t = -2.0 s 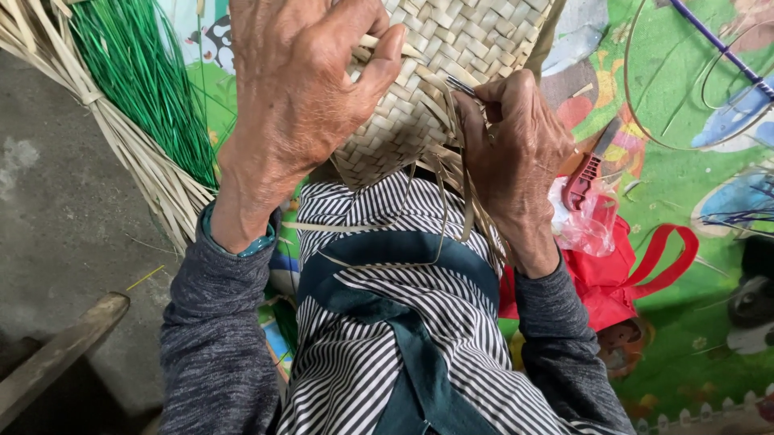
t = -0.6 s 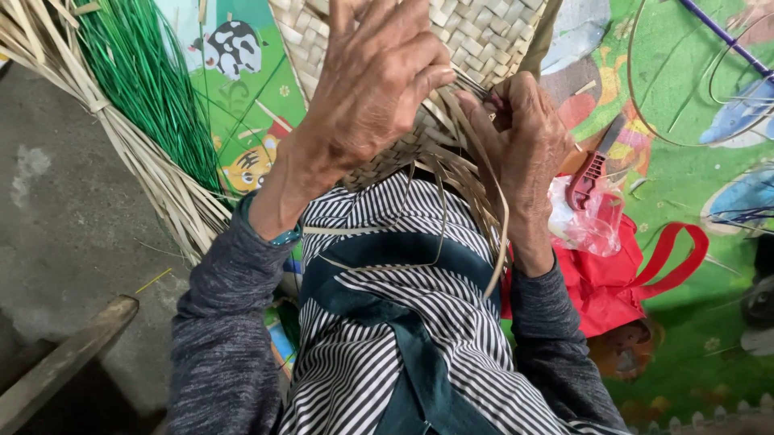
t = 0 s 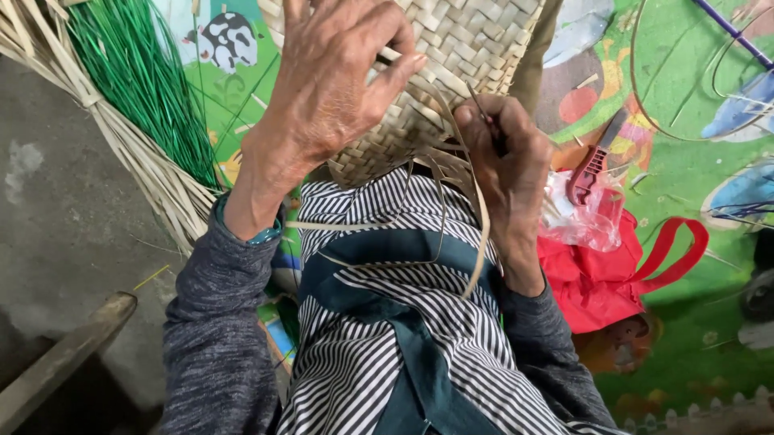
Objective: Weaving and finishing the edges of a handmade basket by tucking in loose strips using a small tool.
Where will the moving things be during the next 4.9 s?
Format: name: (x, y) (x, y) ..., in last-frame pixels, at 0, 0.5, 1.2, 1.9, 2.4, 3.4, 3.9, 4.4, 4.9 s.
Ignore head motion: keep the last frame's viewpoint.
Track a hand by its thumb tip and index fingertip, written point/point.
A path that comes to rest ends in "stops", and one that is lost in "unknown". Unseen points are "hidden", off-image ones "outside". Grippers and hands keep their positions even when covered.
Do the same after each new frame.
small metal weaving tool: (484, 115) (468, 98) hidden hidden (449, 105) hidden hidden hidden (449, 80)
left hand: (423, 60)/(397, 59) (402, 42)/(390, 42) (402, 41)/(403, 40) (394, 77)/(385, 62) (401, 52)/(395, 45) (403, 51)/(389, 49) (407, 76)/(390, 68) (397, 34)/(386, 33) (399, 46)/(385, 48)
right hand: (457, 116)/(463, 118) (482, 110)/(490, 115) (403, 172)/(399, 137) (478, 157)/(468, 118) (461, 122)/(457, 101) (433, 81)/(459, 113) (454, 110)/(484, 140) (452, 125)/(466, 116) (429, 87)/(444, 87)

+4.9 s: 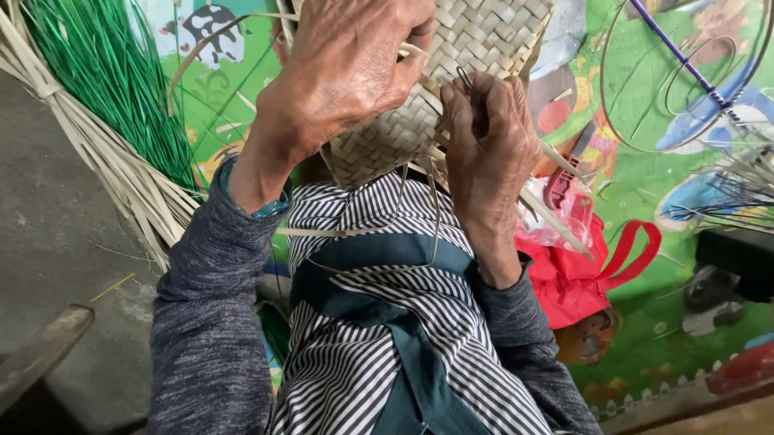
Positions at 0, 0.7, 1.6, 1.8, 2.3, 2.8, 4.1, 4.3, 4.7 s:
woven straw basket: (429, 63) (433, 63) (431, 67) (436, 69) (431, 66) (432, 67) (434, 67) (436, 68) (443, 72)
small metal weaving tool: (467, 83) hidden hidden hidden (470, 87) hidden hidden (603, 175) hidden
left hand: (417, 46)/(404, 46) (428, 46)/(405, 66) (415, 63)/(414, 54) (412, 58)/(410, 49) (414, 59)/(409, 41) (411, 76)/(406, 59) (494, 102)/(498, 63) (492, 88)/(483, 75) (476, 51)/(460, 56)
right hand: (446, 89)/(461, 90) (460, 94)/(471, 94) (581, 158)/(573, 156) (467, 141)/(476, 131) (456, 88)/(461, 112) (530, 155)/(534, 169) (585, 172)/(581, 182) (578, 174)/(575, 182) (578, 161)/(577, 180)

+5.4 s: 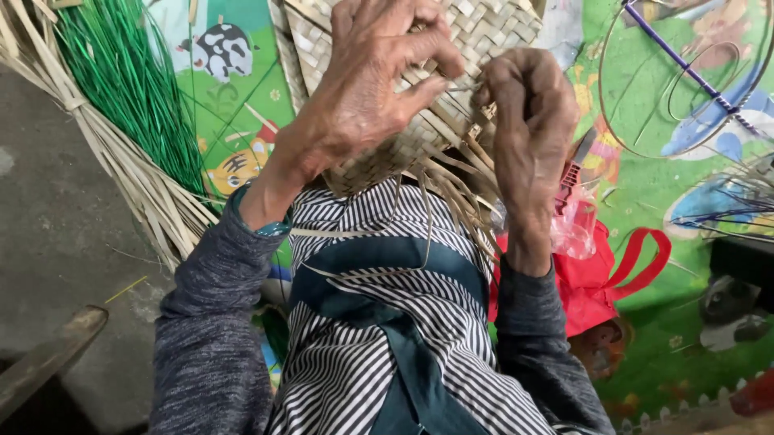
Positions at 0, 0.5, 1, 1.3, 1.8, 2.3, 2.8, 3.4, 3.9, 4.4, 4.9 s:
woven straw basket: (411, 73) (406, 63) (411, 58) (413, 54) (410, 50) (396, 58) (393, 58) (400, 68) stops
left hand: (451, 83)/(450, 81) (413, 80)/(426, 50) (413, 65)/(418, 38) (419, 60)/(424, 34) (414, 75)/(409, 18) (401, 51)/(398, 27) (416, 82)/(359, 33) (411, 95)/(376, 21) (408, 93)/(387, 66) (410, 86)/(396, 69) (414, 88)/(404, 76)
right hand: (495, 73)/(495, 73) (486, 60)/(501, 50) (497, 92)/(489, 56) (440, 87)/(447, 83) (411, 141)/(482, 61) (703, 149)/(676, 119) (488, 177)/(468, 120) (463, 168)/(438, 119) (465, 166)/(441, 121) (466, 156)/(441, 117) (448, 131)/(448, 128)

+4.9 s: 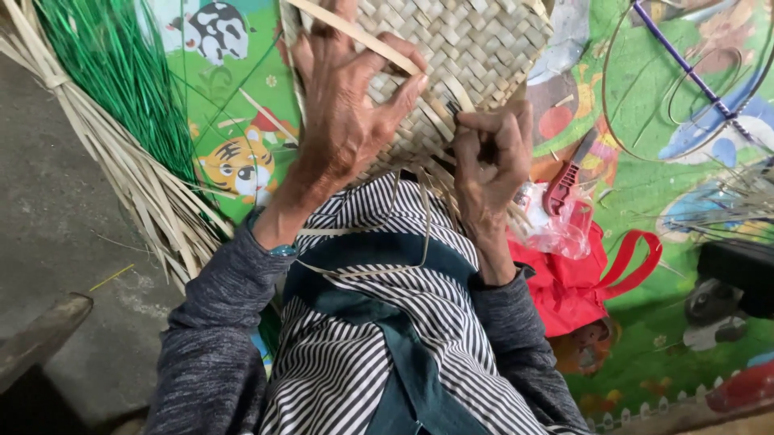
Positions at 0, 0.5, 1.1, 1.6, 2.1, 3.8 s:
woven straw basket: (417, 58) (411, 62) (429, 73) (430, 73) (430, 75) (443, 75)
small metal weaving tool: (455, 110) (429, 107) (443, 112) (453, 121) (457, 122) (481, 113)
left hand: (430, 81)/(420, 68) (407, 35)/(415, 41) (429, 45)/(390, 63) (425, 76)/(393, 74) (428, 77)/(406, 65) (439, 64)/(429, 50)
right hand: (462, 128)/(463, 124) (443, 132)/(447, 122) (456, 132)/(462, 122) (449, 129)/(471, 132) (443, 124)/(473, 138) (486, 123)/(493, 119)

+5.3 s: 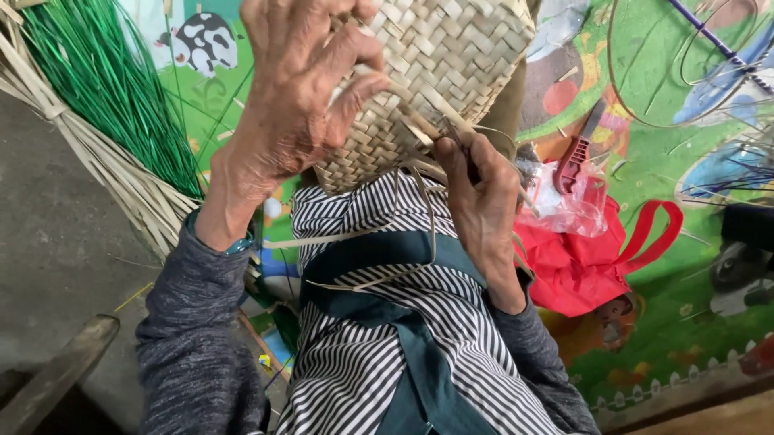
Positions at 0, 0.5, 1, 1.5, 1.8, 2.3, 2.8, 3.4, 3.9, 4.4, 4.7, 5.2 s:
woven straw basket: (399, 60) (388, 65) (383, 65) (396, 68) (402, 65) (385, 57) (391, 73) (426, 35) (472, 5) (469, 17) stops
small metal weaving tool: (457, 135) (460, 136) (430, 124) (549, 141) (574, 156) hidden hidden (564, 131) (537, 86) (526, 77) (523, 80) (521, 82)
left hand: (395, 75)/(379, 64) (404, 88)/(391, 89) (404, 104)/(388, 96) (425, 87)/(378, 65) (414, 65)/(397, 54) (428, 138)/(438, 45) (420, 113)/(423, 105) (457, 66)/(470, 36) outside outside outside outside/(476, 9)
right hand: (441, 147)/(442, 153) (441, 143)/(443, 138) (426, 135)/(433, 136) (528, 157)/(536, 175) (560, 170)/(558, 183) (722, 182)/(725, 163) (581, 192)/(583, 175) (566, 155)/(569, 135) (554, 141)/(561, 99) (547, 130)/(538, 82) stops

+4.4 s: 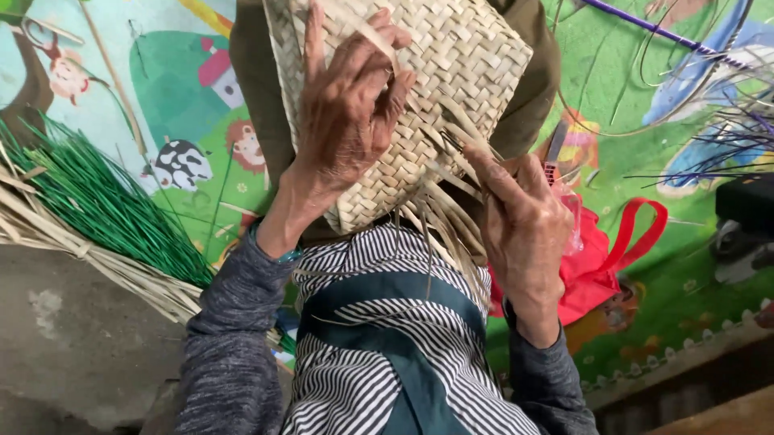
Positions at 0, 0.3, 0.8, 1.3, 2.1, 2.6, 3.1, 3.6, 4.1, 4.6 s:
small metal weaving tool: (457, 145) (456, 147) (456, 147) (448, 138) (456, 143) (463, 142) (467, 144) (480, 129) (478, 128) (455, 137)
left hand: (411, 68)/(409, 57) (403, 75)/(397, 79) (400, 85)/(397, 92) (420, 105)/(411, 92) (417, 80)/(374, 90) (426, 87)/(398, 89) (433, 94)/(406, 94) unknown
right hand: (487, 189)/(468, 150) (487, 186)/(468, 152) (490, 180)/(470, 150) (461, 152)/(463, 146) (452, 145)/(475, 153) (449, 140)/(484, 158) (442, 141)/(494, 160) (457, 148)/(486, 147) (460, 148)/(485, 143) (451, 150)/(471, 146)

